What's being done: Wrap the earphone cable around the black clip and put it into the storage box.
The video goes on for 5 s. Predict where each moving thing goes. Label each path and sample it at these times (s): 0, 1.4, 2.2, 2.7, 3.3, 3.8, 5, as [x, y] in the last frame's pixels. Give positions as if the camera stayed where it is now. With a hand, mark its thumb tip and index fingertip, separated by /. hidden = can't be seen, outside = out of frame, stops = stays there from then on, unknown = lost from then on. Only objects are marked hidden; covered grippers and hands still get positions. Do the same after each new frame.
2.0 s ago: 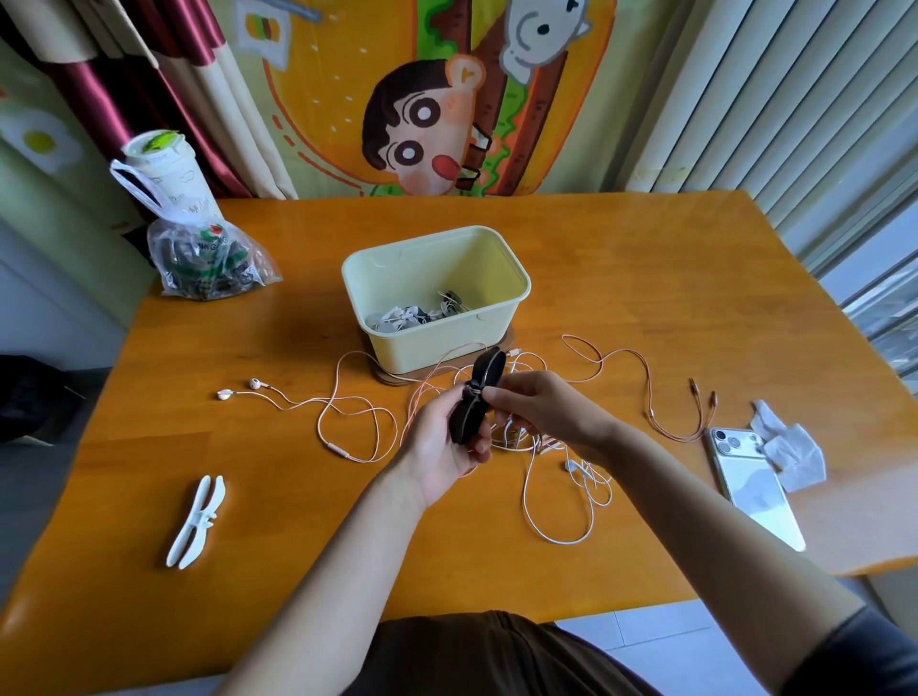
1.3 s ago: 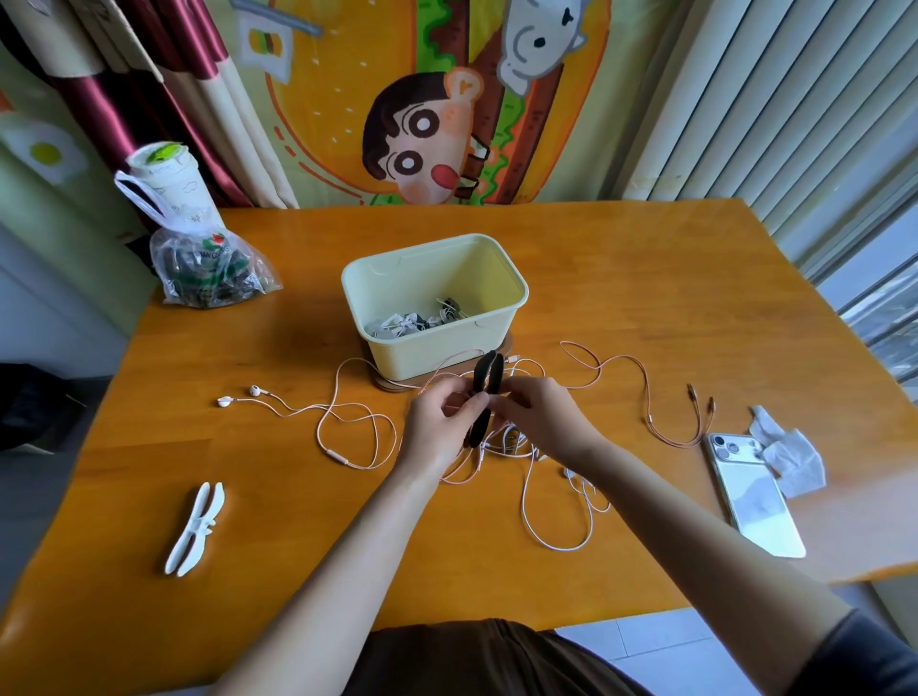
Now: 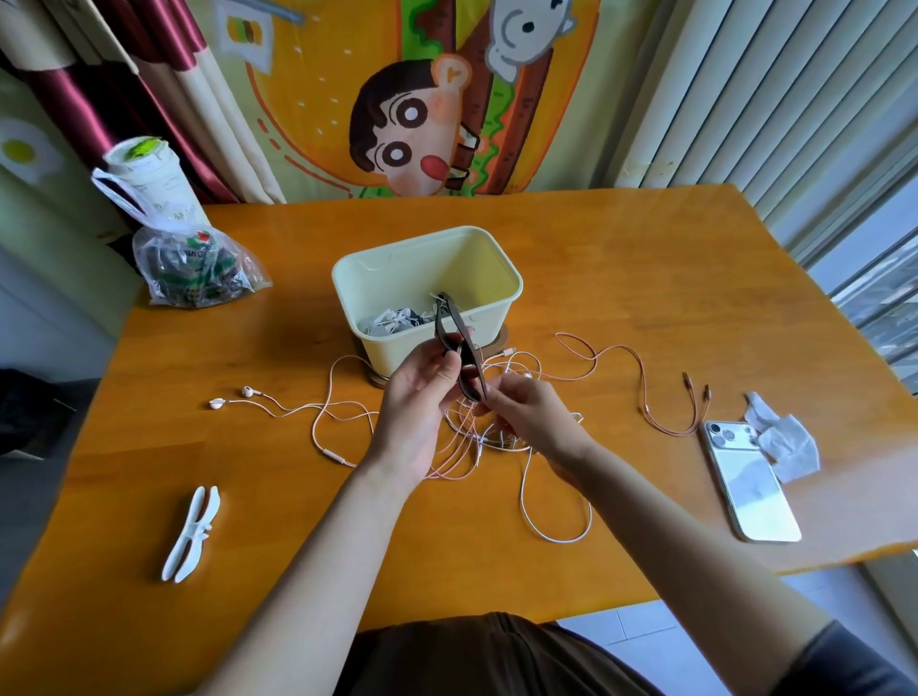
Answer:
black clip: [460, 347] [492, 407] [481, 375] [478, 357] [457, 384] [474, 384] [470, 338]
left hand: [460, 356]/[467, 337] [487, 411]/[494, 390] [481, 378]/[489, 352] [474, 361]/[481, 331] [454, 387]/[448, 349] [469, 385]/[472, 350] [462, 343]/[488, 308]
right hand: [476, 384]/[471, 402] [509, 363]/[512, 366] [534, 347]/[521, 357] [487, 386]/[486, 411] [480, 397]/[467, 418] [500, 347]/[505, 349] [486, 371]/[485, 390]

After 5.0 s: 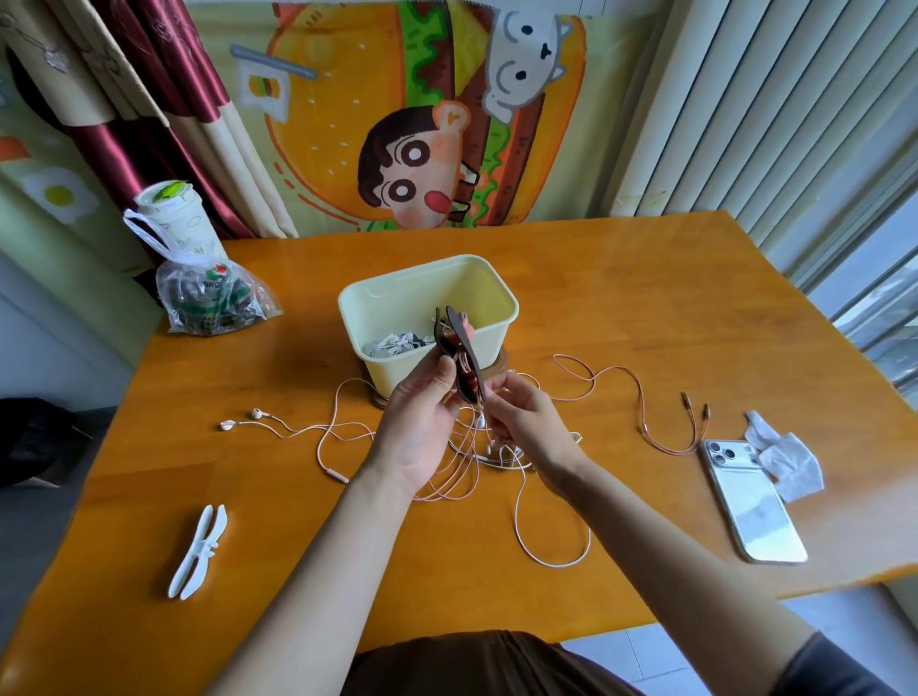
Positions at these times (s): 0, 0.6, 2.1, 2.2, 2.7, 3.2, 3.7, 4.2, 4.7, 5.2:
black clip: [460, 354] [462, 380] [487, 429] [487, 425] [471, 391] [464, 368] [457, 358] [455, 351] [463, 376] [483, 396]
pink earphone cable: [459, 459] [458, 461] [465, 480] [464, 479] [460, 463] [459, 461] [458, 459] [465, 445] [449, 464] [460, 465]
left hand: [454, 360]/[477, 326] [457, 386]/[455, 350] [484, 425]/[500, 419] [483, 423]/[499, 414] [468, 393]/[479, 367] [455, 371]/[483, 350] [452, 361]/[470, 345] [448, 351]/[468, 341] [458, 377]/[458, 350] [478, 396]/[492, 370]
right hand: [480, 387]/[478, 405] [480, 396]/[474, 407] [506, 366]/[504, 364] [506, 367]/[506, 364] [491, 374]/[496, 388] [478, 378]/[479, 398] [479, 391]/[472, 420] [471, 418]/[459, 445] [487, 370]/[481, 386] [499, 352]/[511, 361]

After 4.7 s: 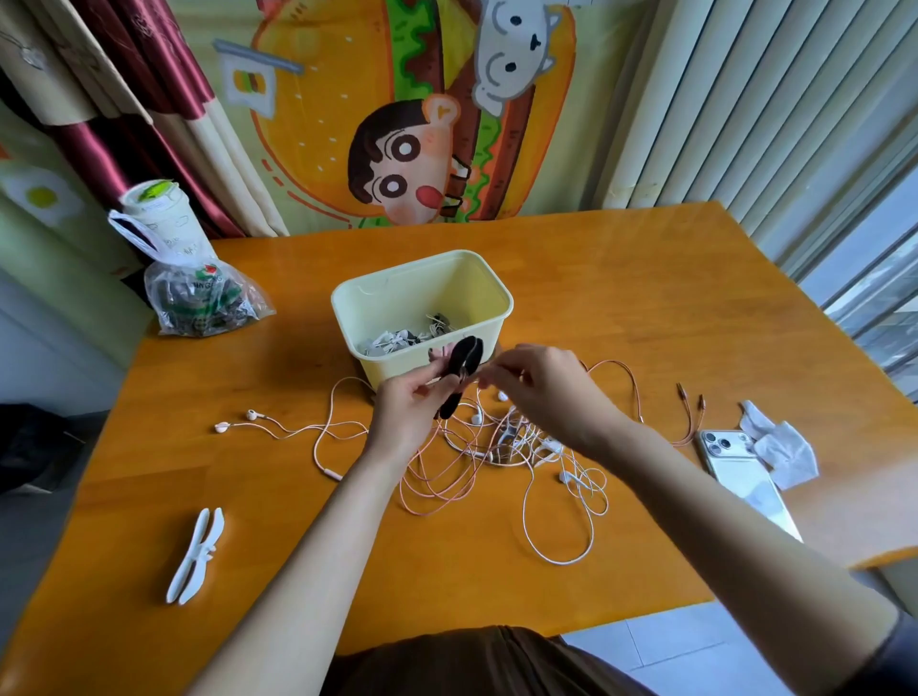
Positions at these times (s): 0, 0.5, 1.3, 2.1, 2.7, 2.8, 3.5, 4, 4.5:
black clip: [459, 373] [479, 393] [441, 348] [489, 381] [451, 343] [439, 345] [475, 413] [478, 418] [475, 381]
pink earphone cable: [448, 462] [459, 462] [455, 460] [495, 504] [486, 513] [484, 514] [499, 506] [520, 502] [516, 503]
left hand: [455, 374]/[454, 346] [475, 393]/[489, 366] [441, 355]/[438, 334] [502, 384]/[502, 348] [448, 345]/[458, 318] [435, 350]/[432, 327] [466, 414]/[472, 383] [469, 422]/[478, 399] [476, 386]/[489, 354]
right hand: [483, 366]/[477, 382] [495, 348]/[508, 357] [471, 397]/[462, 426] [505, 345]/[509, 366] [482, 385]/[477, 409] [479, 392]/[471, 415] [507, 384]/[506, 386] [509, 370]/[513, 367] [490, 377]/[493, 402]

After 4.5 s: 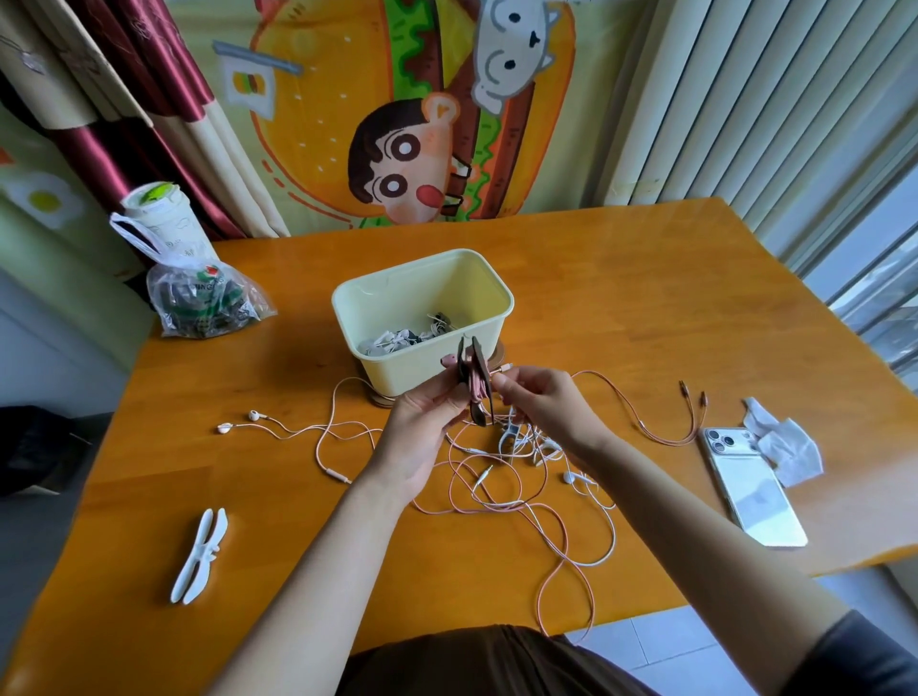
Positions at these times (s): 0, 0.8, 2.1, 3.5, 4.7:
black clip: [475, 380] [447, 360] [480, 373] [489, 409] [434, 354]
pink earphone cable: [516, 502] [514, 501] [523, 487] [561, 445] [459, 440]
left hand: [475, 385]/[488, 353] [446, 367]/[443, 344] [484, 378]/[492, 336] [478, 415]/[489, 383] [432, 365]/[427, 336]
right hand: [490, 376]/[493, 401] [481, 406]/[469, 429] [492, 359]/[495, 385] [514, 344]/[509, 352] [479, 395]/[471, 414]

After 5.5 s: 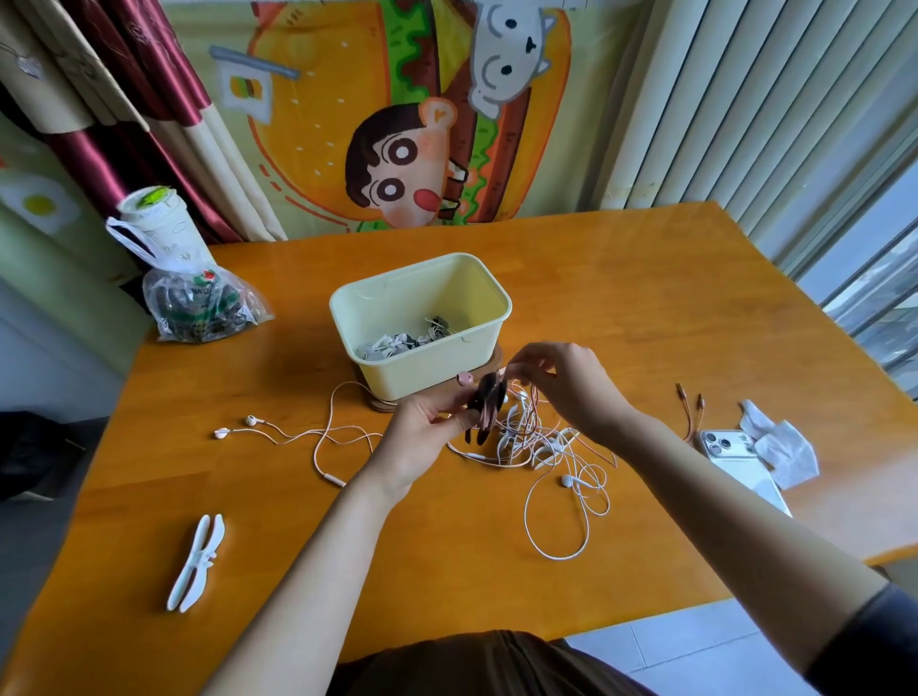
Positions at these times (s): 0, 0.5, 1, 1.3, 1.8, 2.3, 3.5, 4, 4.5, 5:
black clip: [485, 406] [461, 366] [446, 355] [437, 347] [414, 348] [433, 381] [452, 343] [420, 356] [429, 364] [420, 355]
pink earphone cable: [525, 409] [462, 369] [446, 358] [441, 350] [418, 348] [440, 388] [454, 345] [427, 357] [431, 364] [421, 355]
left hand: [483, 411]/[496, 381] [461, 374]/[476, 345] [442, 369]/[450, 341] [437, 356]/[439, 334] [409, 353]/[404, 339] [423, 389]/[418, 363] [446, 357]/[462, 328] [417, 363]/[413, 345] [429, 377]/[438, 359] [416, 363]/[415, 342]
right hand: [509, 363]/[505, 366] [490, 378]/[491, 405] [489, 397]/[483, 405] [471, 404]/[465, 413] [476, 412]/[468, 424] [481, 403]/[475, 406] [493, 408]/[488, 424] [466, 421]/[461, 431] [512, 429]/[494, 407] [480, 438]/[453, 425]

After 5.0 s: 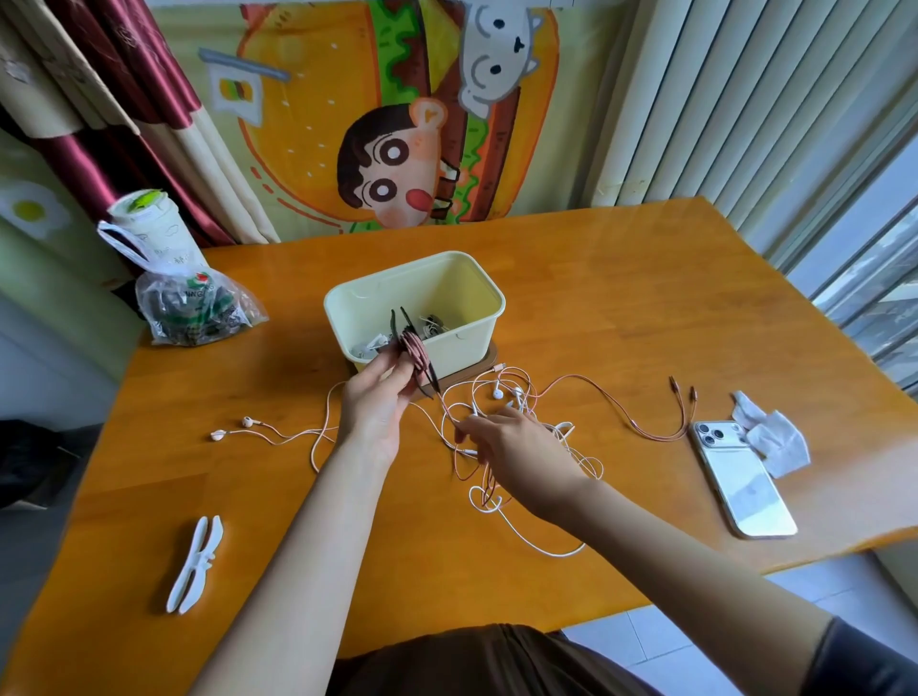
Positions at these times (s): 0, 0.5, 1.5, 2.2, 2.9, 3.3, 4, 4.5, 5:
black clip: [415, 352] [457, 406] [448, 331] [413, 328] [421, 374] [480, 419] [456, 354] [435, 343] [453, 364]
pink earphone cable: [416, 352] [463, 416] [450, 334] [417, 328] [428, 380] [490, 422] [460, 354] [437, 344] [460, 375]
left hand: [411, 360]/[410, 339] [445, 406]/[450, 379] [450, 340]/[454, 308] [407, 337]/[398, 315] [410, 380]/[401, 352] [473, 420]/[482, 389] [456, 364]/[469, 330] [430, 349]/[431, 325] [440, 370]/[438, 342]
right hand: [477, 432]/[449, 421] [500, 379]/[500, 375] [463, 417]/[465, 421] [482, 432]/[478, 421] [497, 384]/[494, 382] [524, 356]/[524, 352] [474, 397]/[472, 403] [463, 406]/[465, 417] [471, 406]/[467, 414]

